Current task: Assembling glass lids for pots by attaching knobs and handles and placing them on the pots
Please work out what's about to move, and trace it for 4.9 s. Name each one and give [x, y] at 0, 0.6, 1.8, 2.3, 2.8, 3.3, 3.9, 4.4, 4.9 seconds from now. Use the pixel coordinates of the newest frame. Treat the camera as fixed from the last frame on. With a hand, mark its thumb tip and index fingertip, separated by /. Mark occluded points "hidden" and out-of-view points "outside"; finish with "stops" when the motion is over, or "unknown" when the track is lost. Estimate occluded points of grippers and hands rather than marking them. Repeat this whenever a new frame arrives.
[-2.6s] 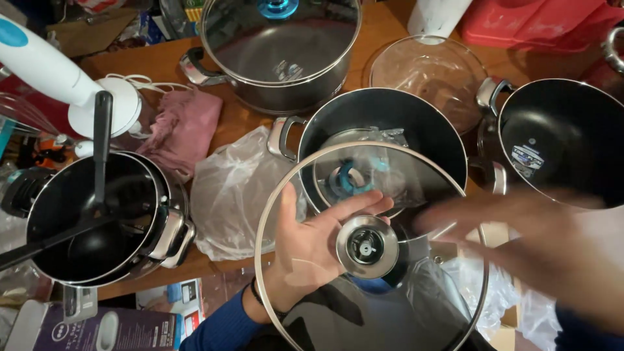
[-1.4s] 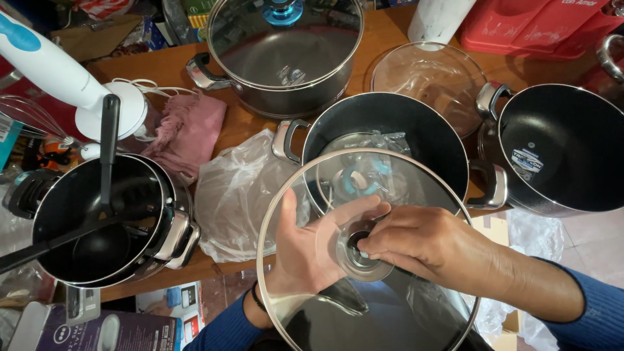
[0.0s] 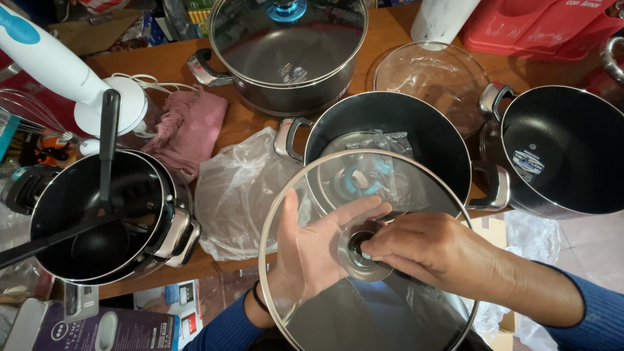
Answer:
glass lid with blue knob: [369, 252] [368, 252] [372, 253] [378, 254] [382, 254] [383, 255] [377, 251] [379, 253] [376, 248]
left hand: [290, 185]/[380, 200] [293, 187]/[381, 200] [297, 186]/[384, 200] [304, 185]/[391, 201] [309, 188]/[394, 201] [309, 187]/[394, 199] [301, 183]/[389, 193] [312, 185]/[391, 196] [314, 191]/[390, 191]
right hand: [378, 260]/[366, 250] [384, 261]/[363, 252] [389, 245]/[386, 251] [382, 259]/[389, 258] [414, 246]/[386, 245] [386, 248]/[392, 243] [404, 239]/[377, 242] [392, 255]/[382, 246] [387, 256]/[384, 239]

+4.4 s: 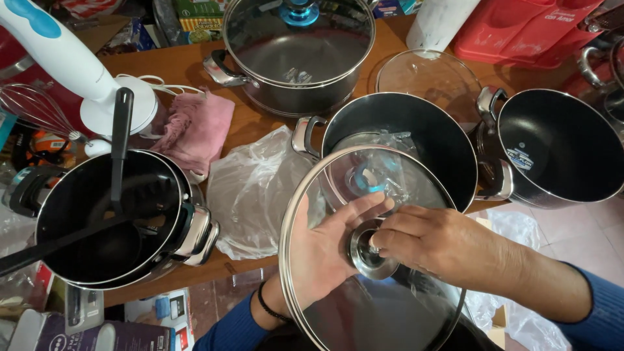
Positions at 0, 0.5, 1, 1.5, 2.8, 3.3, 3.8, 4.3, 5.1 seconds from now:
glass lid with blue knob: [373, 251] [371, 246] [395, 186] [470, 119] [425, 144] [407, 151] [410, 159] [459, 159] [448, 150]
left hand: [307, 187]/[383, 196] [310, 192]/[382, 191] [347, 131]/[397, 120] [429, 113]/[436, 68] [405, 125]/[399, 112] [391, 129]/[399, 124] [399, 139]/[405, 126] [438, 165]/[439, 116] [433, 161]/[475, 134]
right hand: [386, 252]/[376, 244] [382, 253]/[378, 237] [396, 187]/[397, 171] [445, 120]/[447, 103] [402, 137]/[412, 128] [402, 149]/[407, 146] [411, 150]/[404, 160] [435, 126]/[425, 164] [427, 126]/[416, 157]

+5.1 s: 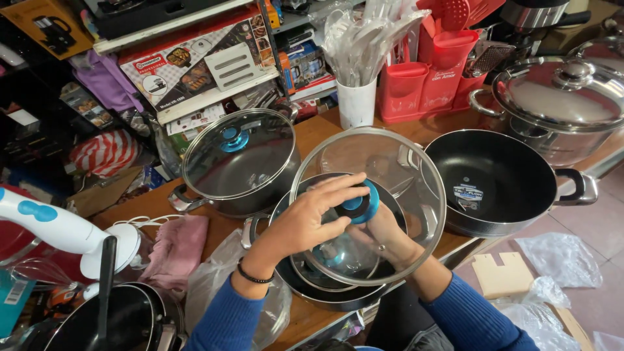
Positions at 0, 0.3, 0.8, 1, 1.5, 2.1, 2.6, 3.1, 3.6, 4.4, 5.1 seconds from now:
glass lid with blue knob: [368, 207] [365, 210] [367, 211] [365, 211] [367, 210] [347, 206] [318, 205] [313, 194] [322, 191] [325, 191] [329, 197]
left hand: [350, 220]/[370, 191] [363, 218]/[365, 192] [346, 218]/[367, 187] [359, 208]/[350, 170] [344, 207]/[354, 174] [323, 187]/[333, 174] [303, 192]/[324, 205] [295, 180]/[320, 185] [304, 177]/[328, 182] [313, 181]/[335, 186] [312, 179]/[340, 186]
right hand: [351, 191]/[353, 218] [353, 194]/[353, 220] [353, 195]/[351, 218] [355, 197]/[352, 219] [355, 197]/[351, 218] [346, 201]/[339, 215] [318, 206]/[325, 224] [317, 195]/[308, 189] [323, 191]/[323, 185] [316, 186]/[328, 181] [335, 191]/[332, 188]

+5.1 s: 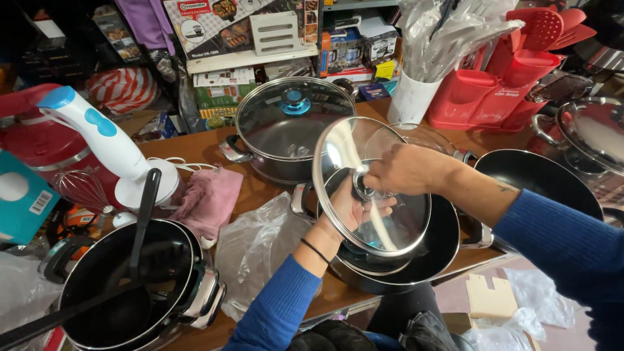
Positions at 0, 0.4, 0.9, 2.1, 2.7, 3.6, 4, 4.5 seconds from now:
glass lid with blue knob: [371, 186] [368, 187] [373, 185] [378, 186] [368, 173] [437, 149] [430, 153] [475, 168]
left hand: [356, 165]/[381, 178] [356, 164]/[375, 177] [358, 164]/[376, 178] [362, 164]/[374, 178] [349, 161]/[370, 169] [370, 153]/[380, 143] [331, 149]/[326, 132] [386, 167]/[387, 159]
right hand: [379, 182]/[378, 178] [381, 185]/[386, 181] [374, 178]/[381, 188] [375, 188]/[375, 188] [373, 226]/[371, 186] [423, 198]/[421, 173] [449, 192]/[435, 174] [513, 199]/[518, 184]

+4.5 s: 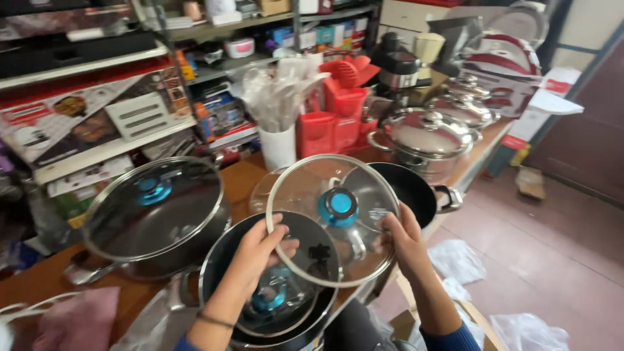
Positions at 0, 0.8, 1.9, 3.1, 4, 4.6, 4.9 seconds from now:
glass lid with blue knob: [333, 219] [400, 190] [395, 203] stops
glass lid with blue knob: [153, 208] [153, 208] [169, 203] [80, 205] [152, 241] [190, 242] [190, 245]
left hand: [282, 228]/[282, 218] [347, 183]/[340, 180] [191, 171]/[166, 167] [73, 190]/[76, 173] [125, 229]/[151, 201] [149, 243]/[160, 209] [146, 245]/[169, 214]
right hand: [389, 214]/[389, 200] [438, 193]/[451, 192] unknown

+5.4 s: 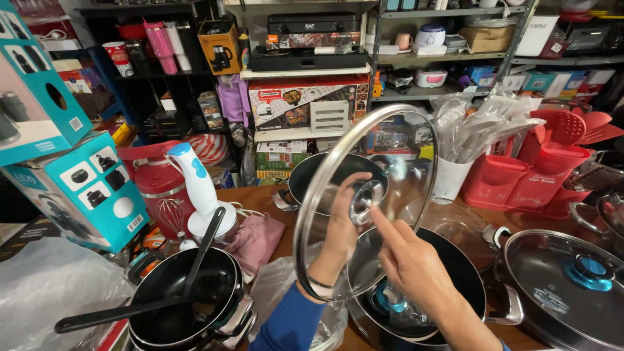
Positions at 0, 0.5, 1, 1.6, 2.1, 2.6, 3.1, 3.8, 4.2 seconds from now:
glass lid with blue knob: [572, 285] [572, 285] [572, 285] [572, 285] [576, 284] [582, 282] [604, 233] [437, 257] [448, 266]
glass lid with blue knob: [367, 202] [347, 140] [340, 179] [337, 183] stops
left hand: [358, 193]/[371, 179] [335, 123]/[338, 112] [353, 166]/[352, 159] [346, 170]/[348, 162] [366, 178]/[368, 149] [416, 226]/[421, 189] [427, 226]/[435, 218] [435, 260]/[429, 249] [437, 262]/[438, 259]
right hand: [385, 252]/[373, 206] [451, 280]/[454, 245] [514, 309]/[534, 277] [522, 308]/[542, 278] [591, 274]/[619, 255] [586, 262]/[607, 253] [618, 223]/[590, 208] [465, 246]/[445, 225] [478, 253]/[453, 232]

